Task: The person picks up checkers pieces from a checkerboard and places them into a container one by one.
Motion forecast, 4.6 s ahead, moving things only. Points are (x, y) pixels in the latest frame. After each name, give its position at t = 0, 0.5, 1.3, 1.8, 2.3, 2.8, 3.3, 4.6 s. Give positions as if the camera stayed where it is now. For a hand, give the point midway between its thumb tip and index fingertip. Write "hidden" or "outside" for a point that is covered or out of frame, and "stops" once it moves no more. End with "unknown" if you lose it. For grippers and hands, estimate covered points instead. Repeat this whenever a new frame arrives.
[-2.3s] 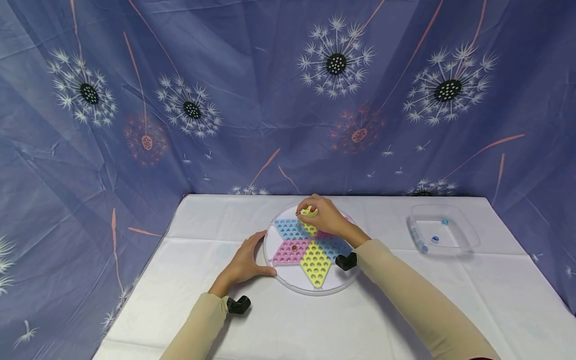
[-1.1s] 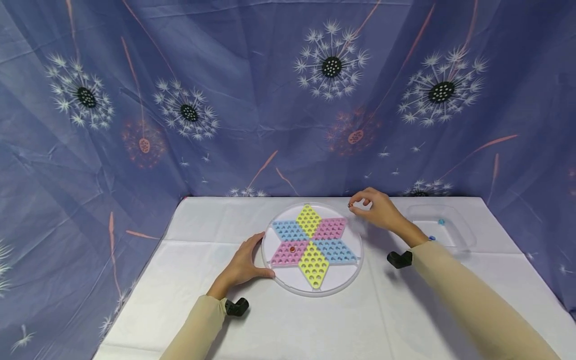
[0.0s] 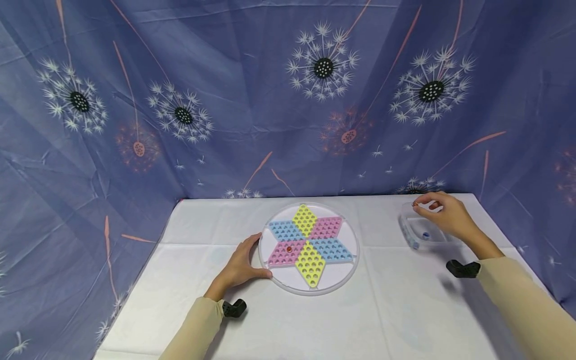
orange glass marble: (415, 205) (417, 209) (415, 220) hidden hidden hidden hidden hidden
right hand: (420, 206) (423, 210) (419, 220) (420, 219) (420, 218) (420, 211) (416, 200) (382, 192)

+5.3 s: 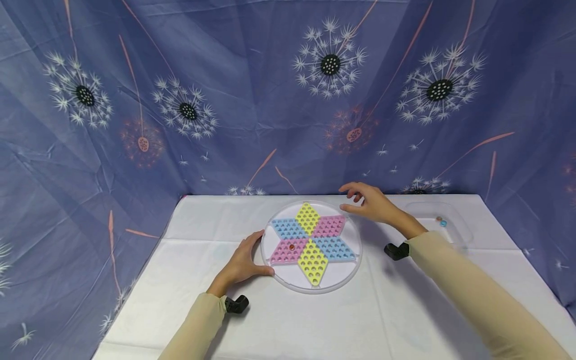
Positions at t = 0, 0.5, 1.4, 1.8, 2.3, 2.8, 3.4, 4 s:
orange glass marble: (292, 246) (292, 246) (292, 246) (291, 246) (292, 246) (291, 246) (291, 245) (288, 228)
right hand: (345, 200) (322, 213) (294, 241) (296, 248) (297, 250) (297, 250) (297, 247) (292, 231)

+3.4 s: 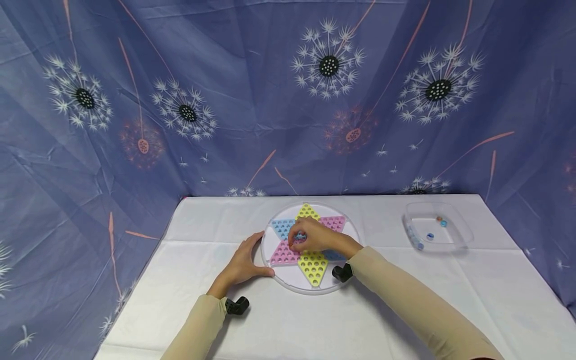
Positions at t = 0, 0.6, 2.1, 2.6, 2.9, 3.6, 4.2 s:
orange glass marble: (291, 246) (287, 229) (304, 209) (326, 201) (341, 199) (380, 197) (410, 198)
right hand: (297, 248) (292, 232) (309, 211) (332, 205) (347, 203) (384, 199) (416, 200)

